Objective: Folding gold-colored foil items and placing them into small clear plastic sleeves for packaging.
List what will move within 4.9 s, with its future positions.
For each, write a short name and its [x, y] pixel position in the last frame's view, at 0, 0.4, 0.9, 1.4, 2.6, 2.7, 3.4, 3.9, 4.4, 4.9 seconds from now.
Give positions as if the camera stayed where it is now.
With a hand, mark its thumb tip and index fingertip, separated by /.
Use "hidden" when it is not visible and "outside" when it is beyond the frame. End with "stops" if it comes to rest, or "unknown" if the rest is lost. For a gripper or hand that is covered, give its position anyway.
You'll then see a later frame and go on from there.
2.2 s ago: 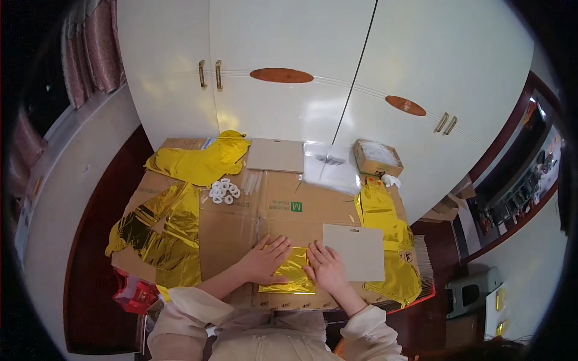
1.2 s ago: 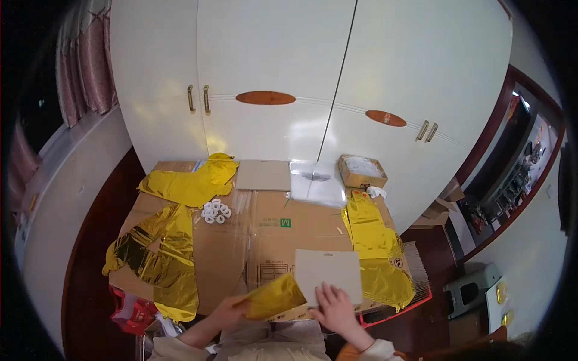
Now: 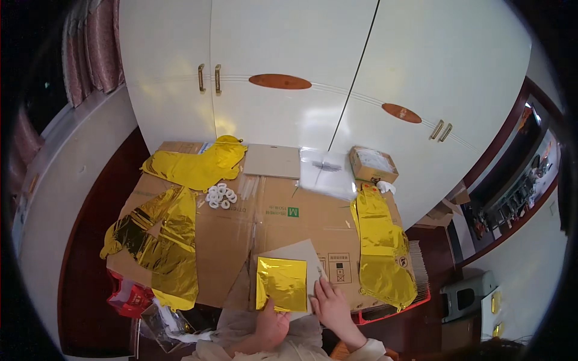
folded gold foil square: [282, 284] [285, 281] [283, 282] [281, 289] [277, 299] [279, 303] [279, 303] [276, 301] [274, 299] [268, 296]
grey backing card with hang slot: [292, 278] [289, 281] [290, 281] [287, 286] [282, 295] [282, 297] [282, 297] [280, 296] [280, 296] [272, 293]
left hand: [269, 296]/[277, 289] [276, 293]/[282, 286] [272, 316]/[282, 314] [262, 310]/[268, 316] [265, 322]/[274, 323] [273, 326]/[282, 328] [262, 316]/[272, 320] [269, 319]/[273, 323] [263, 316]/[269, 324] [269, 319]/[273, 323]
right hand: [312, 299]/[318, 283] [297, 289]/[298, 269] [293, 286]/[291, 267] [287, 297]/[285, 274] [305, 325]/[307, 317] [305, 335]/[308, 328] [303, 338]/[300, 326] [320, 338]/[312, 332] outside [293, 318]/[281, 307]

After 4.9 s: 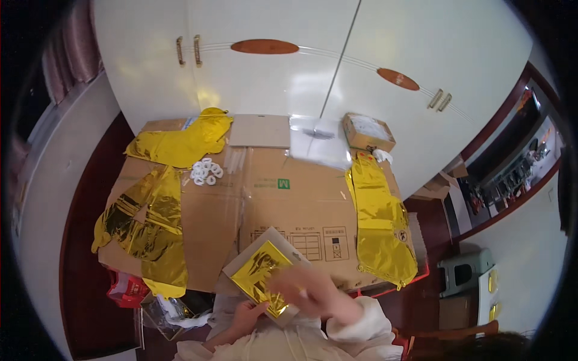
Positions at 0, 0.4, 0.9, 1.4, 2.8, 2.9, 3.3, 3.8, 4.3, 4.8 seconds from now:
folded gold foil square: [263, 275] [270, 279] [266, 280] [241, 280] [266, 276] [272, 278] [262, 272] [262, 267] [258, 266] [252, 260]
grey backing card with hang slot: [266, 273] [272, 276] [272, 277] [246, 274] [271, 274] [278, 277] [269, 270] [266, 264] [263, 263] [257, 255]
clear plastic sleeve with warning text: hidden hidden hidden [316, 142] [309, 217] [309, 217] [309, 224] [298, 229] [291, 226] [285, 220]
left hand: [265, 300]/[270, 303] [263, 297]/[270, 303] [258, 301]/[261, 304] [242, 293]/[242, 293] [259, 300]/[262, 300] [262, 302]/[265, 302] [260, 294]/[264, 294] [265, 291]/[270, 291] [262, 289]/[267, 290] [256, 284]/[261, 283]
right hand: [287, 307]/[273, 295] [274, 260]/[267, 241] [290, 221]/[284, 201] [316, 162]/[319, 159] [308, 235]/[307, 224] [308, 235]/[306, 225] [301, 242]/[299, 238] [285, 250]/[290, 246] [273, 247]/[277, 244] [270, 247]/[270, 245]

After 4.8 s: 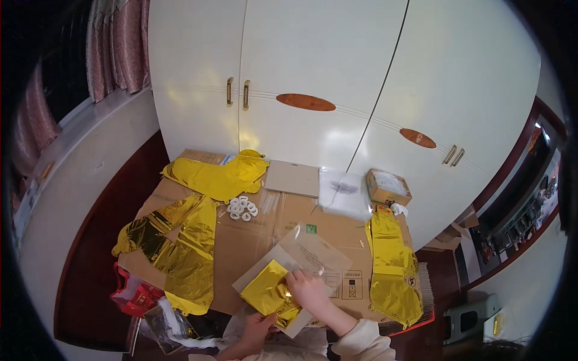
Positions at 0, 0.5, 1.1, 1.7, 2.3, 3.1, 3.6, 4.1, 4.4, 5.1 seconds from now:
folded gold foil square: [274, 292] [281, 291] [272, 304] [278, 297] [279, 293] [279, 290] [280, 291] [284, 290] [283, 291] [301, 288]
grey backing card with hang slot: [278, 289] [286, 287] [275, 300] [279, 295] [281, 292] [281, 290] [283, 290] [285, 287] [285, 288] [300, 288]
clear plastic sleeve with warning text: [309, 260] [300, 271] [281, 293] [280, 293] [281, 292] [281, 290] [283, 291] [285, 289] [285, 290] [300, 291]
left hand: [274, 314]/[279, 314] [280, 313]/[285, 314] [264, 330]/[268, 332] [265, 325]/[267, 327] [266, 327]/[270, 328] [264, 326]/[268, 327] [266, 317]/[265, 305] [275, 302]/[275, 271] [276, 303]/[275, 272] [287, 319]/[290, 276]
right hand: [293, 282]/[294, 280] [284, 298]/[286, 295] [273, 322]/[273, 317] [276, 322]/[275, 314] [279, 321]/[276, 310] [273, 315]/[273, 305] [295, 299]/[299, 284] [282, 304]/[295, 279] [281, 305]/[295, 280] [323, 323]/[322, 316]

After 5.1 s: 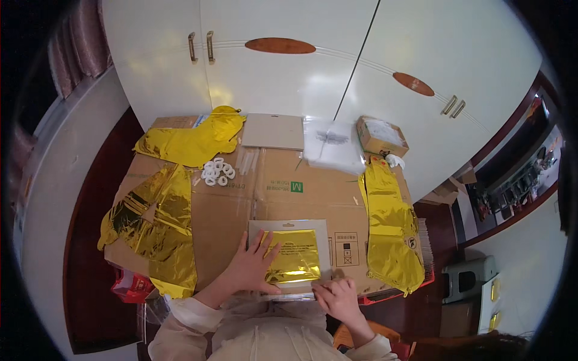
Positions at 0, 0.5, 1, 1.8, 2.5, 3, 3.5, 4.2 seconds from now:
folded gold foil square: [290, 256] [290, 255] [290, 256] [288, 255] [291, 256] [299, 251] stops
right hand: [318, 294]/[316, 286] [313, 298]/[311, 286] [305, 300]/[303, 286] [286, 302]/[296, 281] [288, 307]/[294, 291] [268, 298]/[269, 292] [269, 297]/[269, 294] [422, 288]/[424, 286]

